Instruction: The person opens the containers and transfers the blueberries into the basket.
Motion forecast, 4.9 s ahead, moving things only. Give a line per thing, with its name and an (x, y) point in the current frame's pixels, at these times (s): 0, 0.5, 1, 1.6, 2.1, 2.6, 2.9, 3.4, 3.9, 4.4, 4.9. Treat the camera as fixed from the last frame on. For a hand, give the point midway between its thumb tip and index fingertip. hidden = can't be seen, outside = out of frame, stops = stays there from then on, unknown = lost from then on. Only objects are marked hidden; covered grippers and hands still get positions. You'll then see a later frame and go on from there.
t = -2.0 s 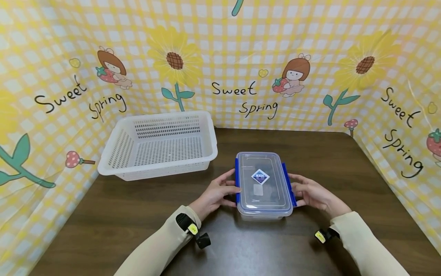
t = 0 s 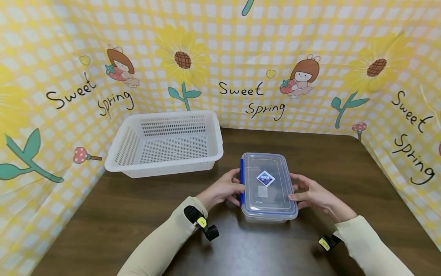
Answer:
clear plastic lid with blue label: (267, 184) (268, 184) (268, 184) (268, 185) (268, 185) (268, 185) (268, 185) (268, 185) (268, 184) (271, 177) (281, 173)
left hand: (236, 179) (238, 178) (241, 179) (232, 182) (232, 188) (226, 182) (233, 187) (235, 192) (236, 193) (238, 186) (247, 181)
right hand: (279, 184) (280, 185) (280, 185) (281, 186) (282, 186) (287, 186) (287, 191) (285, 196) (284, 196) (287, 190) (300, 186)

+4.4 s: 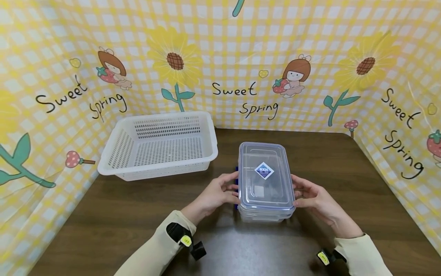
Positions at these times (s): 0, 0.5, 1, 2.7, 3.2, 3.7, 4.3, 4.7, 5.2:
clear plastic lid with blue label: (265, 176) (275, 171) (300, 169) hidden hidden (337, 211) stops
left hand: (233, 185) (242, 181) (267, 177) unknown
right hand: (281, 188) (294, 184) (319, 182) unknown

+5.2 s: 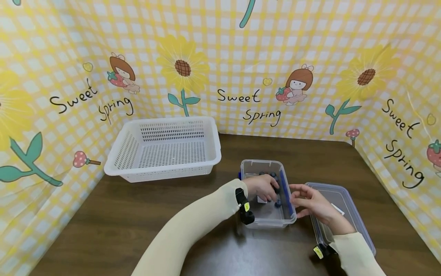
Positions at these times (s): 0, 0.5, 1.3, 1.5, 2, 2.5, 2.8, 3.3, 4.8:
blueberry: (278, 204) (279, 202) (280, 198) (277, 186) (241, 146) (196, 133) (177, 133) (204, 149) (204, 149)
left hand: (270, 195) (272, 203) (273, 196) (268, 182) (232, 144) (187, 132) (170, 131) (151, 130) (246, 144)

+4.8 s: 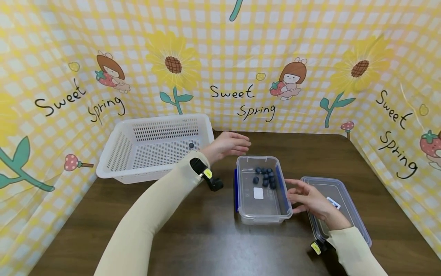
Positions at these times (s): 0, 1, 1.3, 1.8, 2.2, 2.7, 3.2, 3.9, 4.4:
blueberry: (256, 180) (256, 180) (256, 180) (261, 179) (265, 179) (234, 146) (190, 129) (161, 142) (161, 142)
left hand: (241, 141) (253, 173) (252, 177) (251, 183) (254, 177) (227, 145) (183, 128) (147, 126) (178, 121)

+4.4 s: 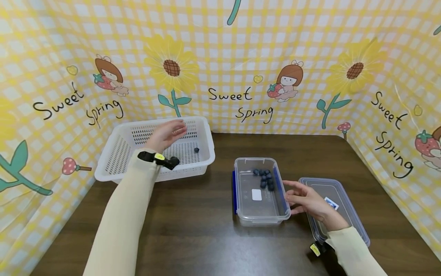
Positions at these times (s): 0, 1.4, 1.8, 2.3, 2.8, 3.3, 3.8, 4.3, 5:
blueberry: (263, 185) hidden hidden hidden hidden hidden hidden (273, 188) (261, 165)
left hand: (176, 123) (261, 174) (263, 180) (259, 181) (266, 185) (268, 190) (269, 192) (268, 187) (255, 163)

